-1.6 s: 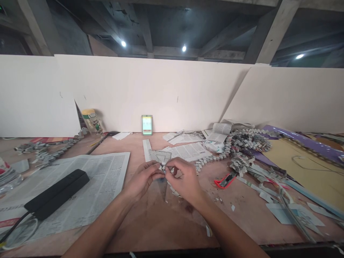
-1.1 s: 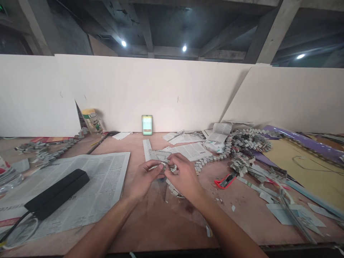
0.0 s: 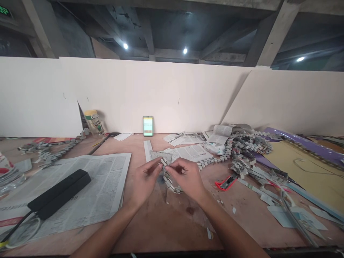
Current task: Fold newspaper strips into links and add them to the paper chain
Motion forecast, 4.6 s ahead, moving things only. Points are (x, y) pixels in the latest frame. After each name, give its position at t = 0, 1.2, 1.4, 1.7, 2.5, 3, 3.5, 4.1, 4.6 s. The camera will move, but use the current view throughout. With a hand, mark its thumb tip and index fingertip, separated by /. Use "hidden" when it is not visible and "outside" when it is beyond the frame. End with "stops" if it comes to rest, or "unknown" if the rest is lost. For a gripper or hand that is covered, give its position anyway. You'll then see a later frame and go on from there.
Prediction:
folded newspaper chain: (172, 186) (170, 182) (172, 183) (176, 187) (175, 189) (177, 191) (179, 192) (185, 202) (184, 199)
left hand: (162, 165)/(162, 158) (166, 170)/(161, 161) (166, 170)/(161, 162) (169, 173)/(165, 164) (166, 170)/(170, 163) (164, 169)/(165, 168) (163, 170)/(162, 169) (168, 172)/(169, 174) (167, 167)/(166, 171)
right hand: (168, 167)/(171, 172) (171, 167)/(172, 173) (170, 167)/(171, 170) (170, 168)/(171, 161) (169, 169)/(162, 171) (169, 172)/(166, 174) (166, 171)/(164, 175) (168, 166)/(166, 182) (167, 164)/(167, 174)

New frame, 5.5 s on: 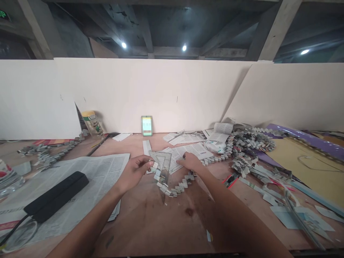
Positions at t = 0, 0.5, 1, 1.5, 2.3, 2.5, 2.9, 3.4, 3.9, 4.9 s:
folded newspaper chain: (176, 191) (179, 183) (176, 181) (207, 167) stops
newspaper strip: (176, 154) (177, 153) (175, 153) (181, 139) (161, 153) (161, 154) (166, 181) (169, 175) (170, 178) (170, 179)
left hand: (153, 162)/(154, 165) (149, 154)/(150, 153) (141, 156)/(141, 153) (138, 151)/(135, 145) (160, 149)/(163, 147) (166, 155)/(170, 151) (172, 170)/(177, 163) (169, 162)/(171, 164) (169, 162)/(168, 170) (169, 160)/(170, 166)
right hand: (179, 160)/(183, 158) (180, 159)/(182, 158) (181, 154)/(182, 159) (183, 134)/(180, 135) (172, 160)/(177, 160) (169, 173)/(171, 175) (171, 164)/(171, 163) (173, 160)/(177, 167) (173, 160)/(177, 167) (175, 159)/(174, 163)

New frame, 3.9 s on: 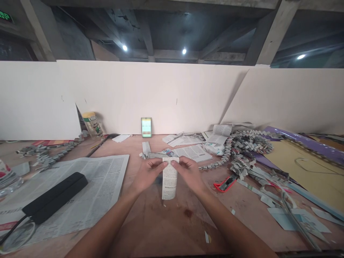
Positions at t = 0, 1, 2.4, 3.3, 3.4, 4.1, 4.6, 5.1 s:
newspaper strip: (169, 179) (169, 180) (168, 178) (166, 177) (168, 177) (151, 148) (176, 152) (167, 168)
left hand: (168, 163)/(167, 171) (168, 161)/(169, 167) (166, 160)/(170, 161) (165, 158)/(168, 162) (166, 159)/(168, 159) (141, 131)/(143, 132) (171, 156)/(169, 139) (165, 169)/(166, 172)
right hand: (172, 161)/(176, 168) (174, 160)/(173, 164) (175, 160)/(172, 163) (174, 160)/(172, 166) (174, 161)/(172, 167) (173, 164)/(174, 172) (179, 156)/(176, 158) (177, 160)/(175, 161)

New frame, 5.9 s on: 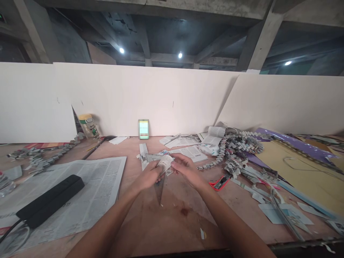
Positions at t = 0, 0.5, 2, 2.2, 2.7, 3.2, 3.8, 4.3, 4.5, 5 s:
newspaper strip: (165, 164) (165, 171) (166, 177) (166, 178) (166, 179) (167, 181) (167, 182) (167, 182) (165, 181) (165, 185)
left hand: (163, 169)/(165, 174) (176, 171)/(170, 178) (168, 160)/(168, 159) (169, 162)/(169, 163) (167, 161)/(168, 163) (167, 162)/(168, 163) (166, 161)/(167, 162) (167, 162)/(167, 163) (165, 160)/(165, 161) (169, 162)/(170, 167)
right hand: (171, 163)/(168, 157) (170, 164)/(168, 165) (170, 163)/(168, 164) (169, 164)/(168, 165) (171, 162)/(170, 162) (171, 161)/(170, 162) (172, 161)/(170, 165) (173, 161)/(171, 165) (170, 163)/(168, 167) (167, 166)/(167, 173)

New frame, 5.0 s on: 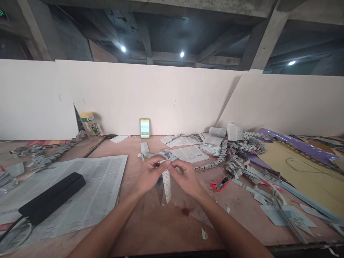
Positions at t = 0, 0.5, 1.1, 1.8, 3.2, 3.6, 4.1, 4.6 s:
newspaper strip: (167, 184) (152, 163) (170, 159) (167, 166) (172, 162) stops
left hand: (171, 161)/(172, 167) (144, 142)/(146, 143) (168, 168)/(168, 148) (161, 172)/(166, 174) (173, 170)/(171, 179) (174, 166)/(171, 176) (173, 166)/(171, 180) (173, 166)/(173, 177)
right hand: (169, 166)/(169, 172) (163, 178)/(164, 184) (171, 162)/(173, 166) (171, 165)/(172, 166) (178, 158)/(176, 160) (176, 159)/(175, 161) stops

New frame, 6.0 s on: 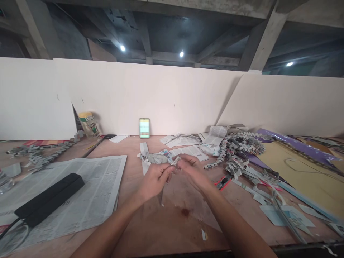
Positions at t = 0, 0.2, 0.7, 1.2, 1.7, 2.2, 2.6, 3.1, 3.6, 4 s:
newspaper strip: (175, 162) (175, 163) (177, 163) (176, 159) (176, 160) (177, 159) (179, 159) (177, 162) (170, 167) (165, 179)
right hand: (179, 159)/(178, 163) (179, 158)/(180, 167) (180, 157)/(186, 168) (173, 163)/(175, 170) (175, 159)/(178, 168) (183, 153)/(184, 160) (194, 146)/(197, 154) (183, 153)/(191, 165) (174, 159)/(182, 169) (172, 162)/(173, 168)

